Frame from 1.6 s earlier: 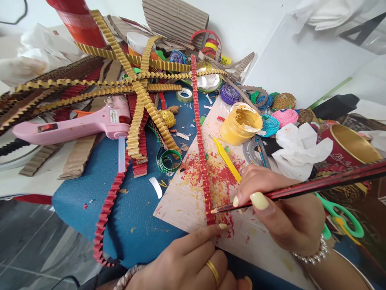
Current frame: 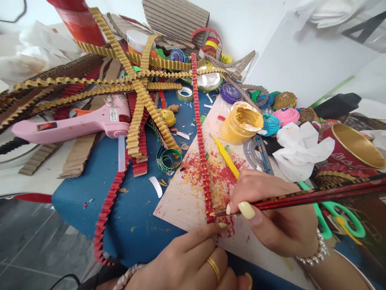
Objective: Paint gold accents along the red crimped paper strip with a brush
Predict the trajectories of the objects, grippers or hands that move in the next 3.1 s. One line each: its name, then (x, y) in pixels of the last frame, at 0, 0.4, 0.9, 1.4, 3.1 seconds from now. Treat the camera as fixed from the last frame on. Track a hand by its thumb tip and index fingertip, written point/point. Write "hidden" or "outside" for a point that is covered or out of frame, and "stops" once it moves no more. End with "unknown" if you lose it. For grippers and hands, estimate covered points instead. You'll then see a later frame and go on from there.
red and black striped pencil-like brush: (300, 199) (300, 198) (300, 199) (300, 198) (323, 159)
left hand: (237, 275)/outside (241, 268)/(216, 286) (239, 272)/outside (239, 268)/(216, 289) (197, 278)/outside
right hand: (241, 205)/(231, 221) (241, 204)/(232, 220) (239, 204)/(231, 220) (242, 204)/(234, 221) (302, 153)/(274, 173)

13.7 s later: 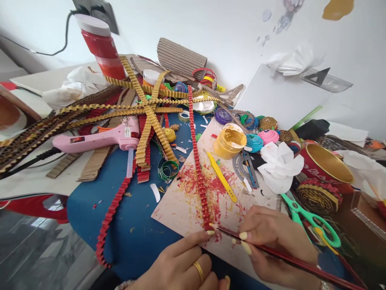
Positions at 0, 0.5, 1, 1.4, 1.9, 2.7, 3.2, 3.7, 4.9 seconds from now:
red and black striped pencil-like brush: (277, 255) (272, 254) (270, 254) (269, 254) (270, 252) (285, 243) (288, 232) (286, 236) (275, 233)
right hand: (244, 240)/(246, 255) (243, 241)/(245, 256) (240, 238)/(243, 253) (241, 238)/(243, 253) (241, 239)/(246, 253) (249, 231)/(250, 237) (245, 229)/(241, 229) (250, 230)/(250, 221) (239, 225)/(233, 219)

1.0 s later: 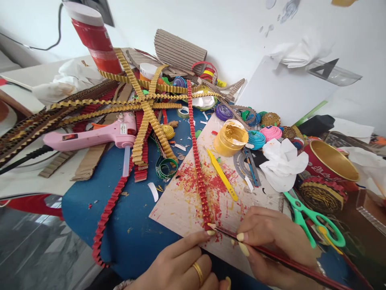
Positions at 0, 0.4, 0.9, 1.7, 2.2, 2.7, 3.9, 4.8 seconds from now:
red and black striped pencil-like brush: (274, 257) (274, 257) (274, 255) (291, 246) (294, 235) (291, 238) (280, 235) (278, 234)
left hand: (219, 268)/outside (237, 289)/outside (219, 269)/outside (219, 271)/outside (218, 271)/outside (219, 266)/outside stops
right hand: (242, 239)/(245, 256) (243, 239)/(246, 256) (243, 240)/(248, 256) (252, 232)/(254, 239) (247, 229)/(244, 231) (252, 230)/(253, 222) (240, 225)/(234, 220) (241, 225)/(233, 218)

